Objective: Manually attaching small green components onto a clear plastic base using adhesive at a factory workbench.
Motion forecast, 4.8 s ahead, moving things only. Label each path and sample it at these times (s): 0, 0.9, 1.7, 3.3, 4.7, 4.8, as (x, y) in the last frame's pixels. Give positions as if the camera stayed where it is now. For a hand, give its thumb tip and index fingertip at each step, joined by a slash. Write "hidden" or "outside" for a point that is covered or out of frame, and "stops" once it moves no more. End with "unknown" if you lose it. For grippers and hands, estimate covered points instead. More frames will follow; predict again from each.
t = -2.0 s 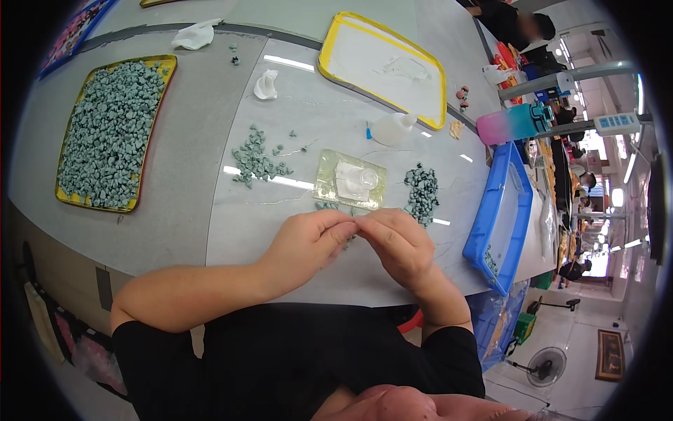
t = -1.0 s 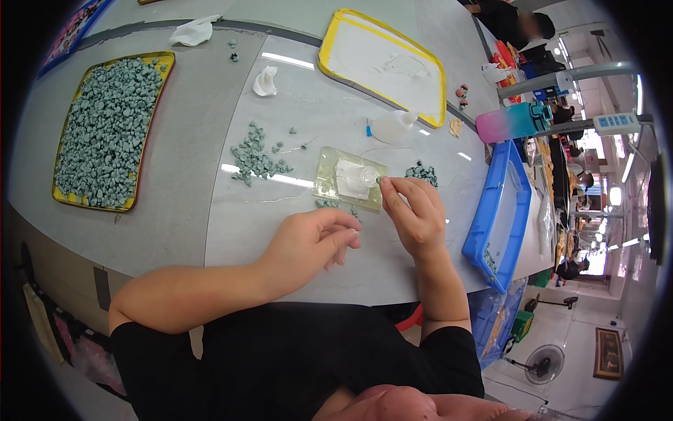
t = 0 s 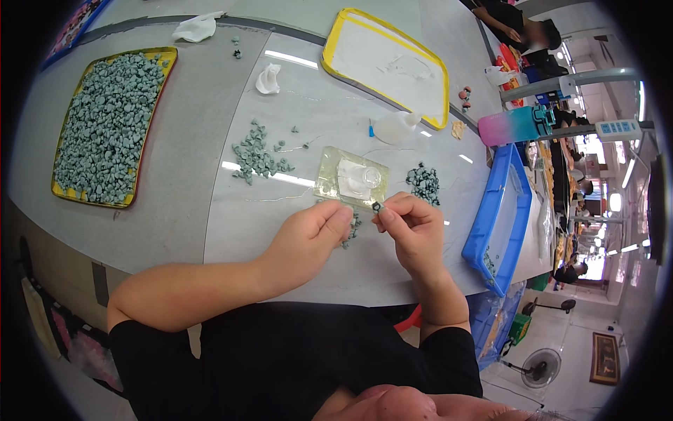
small dark green component: (376, 206) (346, 225) (348, 219) (358, 222) hidden hidden
left hand: (346, 211)/(342, 236) (341, 210)/(323, 245) (335, 224)/(336, 243) (349, 230)/(344, 243) (443, 257)/(428, 280) (469, 265)/(461, 286)
right hand: (382, 213)/(380, 216) (354, 232)/(353, 229) (351, 227)/(351, 211) (357, 228)/(362, 218) (512, 212)/(518, 199) (530, 232)/(540, 219)

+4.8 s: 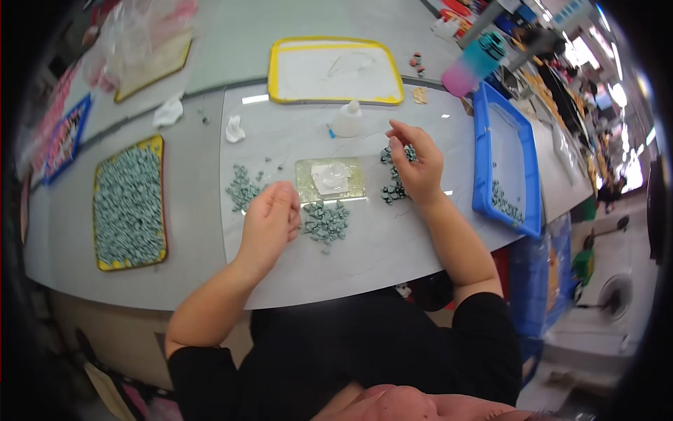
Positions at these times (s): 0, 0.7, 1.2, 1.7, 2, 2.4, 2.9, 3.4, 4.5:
left hand: (293, 189)/(300, 207) (470, 367)/(465, 369) (411, 417)/(410, 416) (342, 336)/(347, 340) (381, 287)/(383, 295) (353, 172)/(357, 174) (302, 148)/(323, 92) (300, 133)/(311, 83) (310, 193)/(324, 148)
right hand: (399, 140)/(395, 123) (539, 347)/(551, 344) (516, 372)/(532, 359) (517, 341)/(527, 319) (526, 320)/(533, 298) (519, 266)/(520, 245) (490, 219)/(487, 200) (438, 172)/(446, 139) (393, 147)/(387, 127)

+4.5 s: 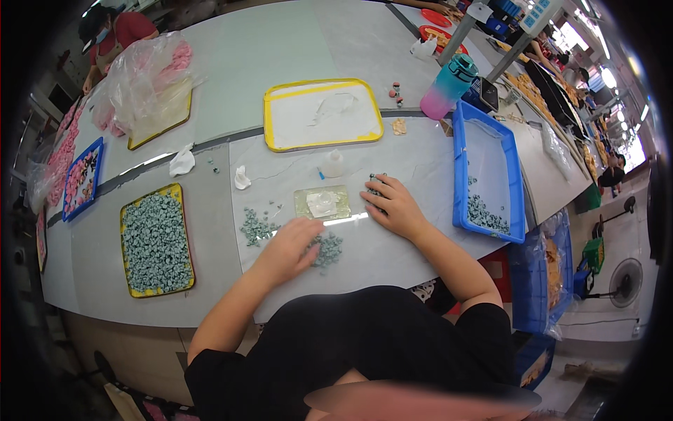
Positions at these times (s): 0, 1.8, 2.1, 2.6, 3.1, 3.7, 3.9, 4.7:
handful of light green pieces: hidden hidden hidden hidden (217, 194) (202, 193) (175, 204) hidden
left hand: (314, 252)/(321, 224) (273, 194)/(272, 187) (274, 197)/(278, 188) (276, 196)/(277, 185) (214, 176)/(219, 172) (195, 183)/(197, 173) (168, 184)/(168, 183) (206, 214)/(201, 215)
right hand: (372, 208)/(365, 194) (354, 184)/(350, 173) (355, 184)/(351, 174) (358, 186)/(353, 178) (354, 186)/(350, 177) (351, 185)/(346, 176) (350, 185)/(346, 176) (361, 185)/(356, 177)

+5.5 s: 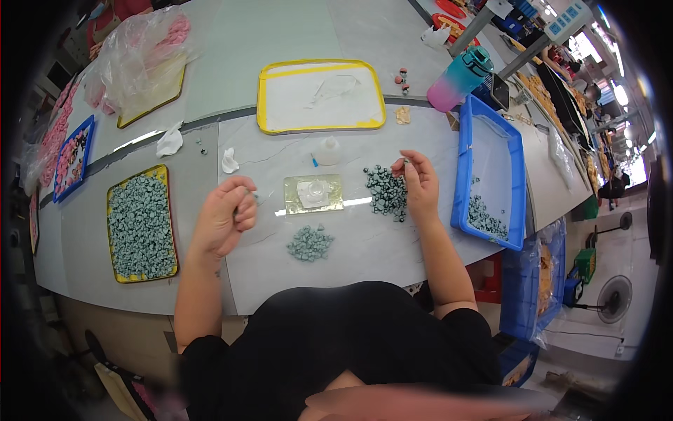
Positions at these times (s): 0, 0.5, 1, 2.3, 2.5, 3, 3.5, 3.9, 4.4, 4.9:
handful of light green pieces: (236, 213) (264, 205) (303, 235) hidden hidden hidden hidden hidden hidden hidden
small dark green component: (406, 160) (361, 165) hidden (277, 184) (276, 185) (270, 199) (260, 207) stops
left hand: (244, 188)/(248, 186) (268, 181)/(275, 174) (309, 207)/(319, 212) (257, 201)/(265, 197) (254, 201)/(259, 203) (250, 202)/(252, 216) (255, 203)/(257, 216) stops
right hand: (406, 165)/(400, 152) (367, 178)/(361, 166) (327, 214)/(328, 203) (293, 196)/(278, 182) (288, 192)/(277, 181) (274, 205)/(271, 199) (269, 213)/(260, 205) (264, 217)/(257, 207) (266, 214)/(257, 205) (270, 214)/(260, 206)

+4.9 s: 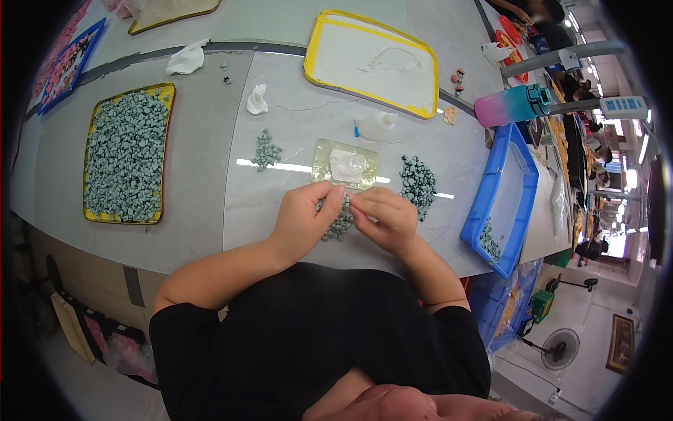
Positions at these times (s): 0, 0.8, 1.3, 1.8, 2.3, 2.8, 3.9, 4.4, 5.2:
small dark green component: hidden (403, 160) (361, 190) (370, 166) (381, 163) (378, 174) (358, 193) (357, 191) (353, 184)
left hand: (343, 190)/(340, 203) (347, 178)/(357, 183) (354, 192)/(362, 198) (348, 190)/(357, 192) (343, 184)/(353, 182) (349, 184)/(356, 181) (350, 186)/(351, 203) (349, 187)/(351, 202) (347, 190)/(346, 198)
right hand: (356, 205)/(352, 193) (399, 168)/(407, 155) (368, 199)/(369, 188) (379, 181)/(377, 169) (383, 174)/(385, 163) (382, 181)/(382, 177) (360, 212)/(366, 197) (363, 200)/(364, 188) (413, 170)/(412, 160)

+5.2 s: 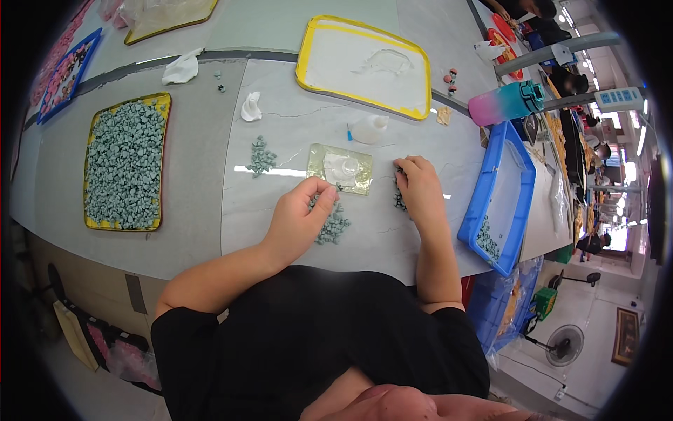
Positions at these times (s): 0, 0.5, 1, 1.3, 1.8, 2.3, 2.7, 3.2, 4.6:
small dark green component: hidden (397, 161) (359, 177) (346, 195) (354, 168) (366, 168) (359, 180) (340, 194) hidden
left hand: (332, 194)/(332, 202) (331, 194)/(328, 203) (338, 195)/(346, 201) (339, 196)/(346, 204) (334, 193)/(341, 201) (332, 191)/(332, 191) (332, 186)/(333, 197) (332, 188)/(333, 200) (332, 196)/(340, 203)
right hand: (401, 172)/(399, 162) (399, 168)/(399, 157) (373, 185)/(366, 172) (355, 205)/(352, 193) (366, 186)/(360, 171) (371, 175)/(368, 170) (365, 187)/(365, 181) (348, 211)/(347, 197) (385, 170)/(384, 159)

